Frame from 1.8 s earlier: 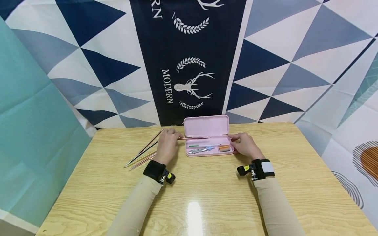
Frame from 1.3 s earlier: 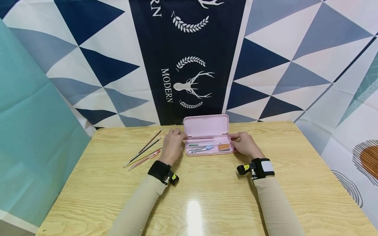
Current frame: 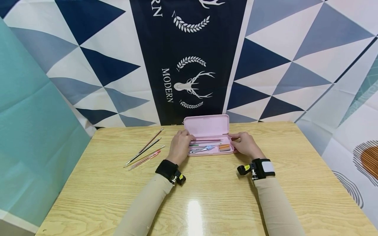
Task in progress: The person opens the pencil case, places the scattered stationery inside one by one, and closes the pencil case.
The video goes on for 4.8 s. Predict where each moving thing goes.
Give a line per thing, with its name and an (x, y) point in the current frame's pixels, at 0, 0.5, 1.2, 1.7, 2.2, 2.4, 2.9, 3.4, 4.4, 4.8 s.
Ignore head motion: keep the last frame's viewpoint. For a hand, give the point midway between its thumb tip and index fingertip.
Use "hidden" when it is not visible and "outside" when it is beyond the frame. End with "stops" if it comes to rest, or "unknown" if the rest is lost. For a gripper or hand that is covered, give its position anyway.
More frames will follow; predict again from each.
left hand: (198, 143) (200, 143) (202, 144) (203, 144) (203, 145) (203, 144) (204, 144) (204, 140) (193, 138) (186, 139)

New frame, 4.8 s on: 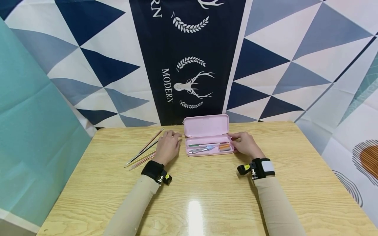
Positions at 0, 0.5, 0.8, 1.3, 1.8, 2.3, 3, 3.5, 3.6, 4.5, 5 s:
left hand: (186, 139) (180, 139) (175, 140) (168, 140) (163, 140) (158, 142) (154, 144) (151, 145) stops

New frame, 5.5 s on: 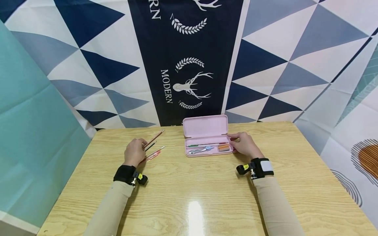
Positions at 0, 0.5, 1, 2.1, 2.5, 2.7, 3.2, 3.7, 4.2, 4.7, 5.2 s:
dark red pencil with white tip: (151, 141) (152, 140) (152, 136) (157, 134) (159, 134) (160, 135) (163, 135) (167, 135) (172, 135) (176, 135) (180, 134)
left hand: (151, 148) (151, 146) (150, 142) (152, 141) (154, 141) (155, 140) (156, 140) (162, 141) (166, 140) (170, 140) (172, 137)

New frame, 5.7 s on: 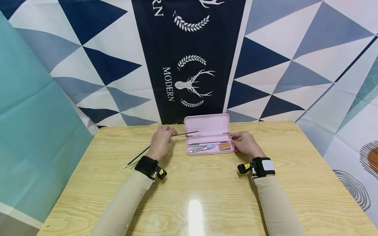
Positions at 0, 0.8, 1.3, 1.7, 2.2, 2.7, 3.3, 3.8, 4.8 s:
dark red pencil with white tip: (185, 134) (195, 135) (201, 137) (205, 136) (210, 135) (213, 136) (214, 138) (213, 139) (213, 140)
left hand: (178, 137) (188, 137) (193, 138) (198, 140) (202, 138) (206, 138) (208, 140) stops

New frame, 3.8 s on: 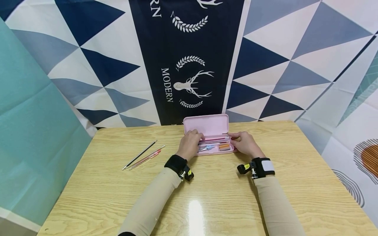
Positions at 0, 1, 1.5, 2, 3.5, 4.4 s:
left hand: (207, 142) (207, 143) (206, 143) (206, 143) (203, 140) (197, 140)

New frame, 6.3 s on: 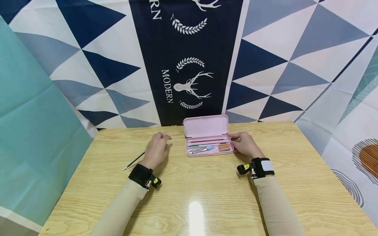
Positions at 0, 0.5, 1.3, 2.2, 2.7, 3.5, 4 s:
left hand: (175, 143) (168, 144) (160, 146) (150, 151) (146, 156) stops

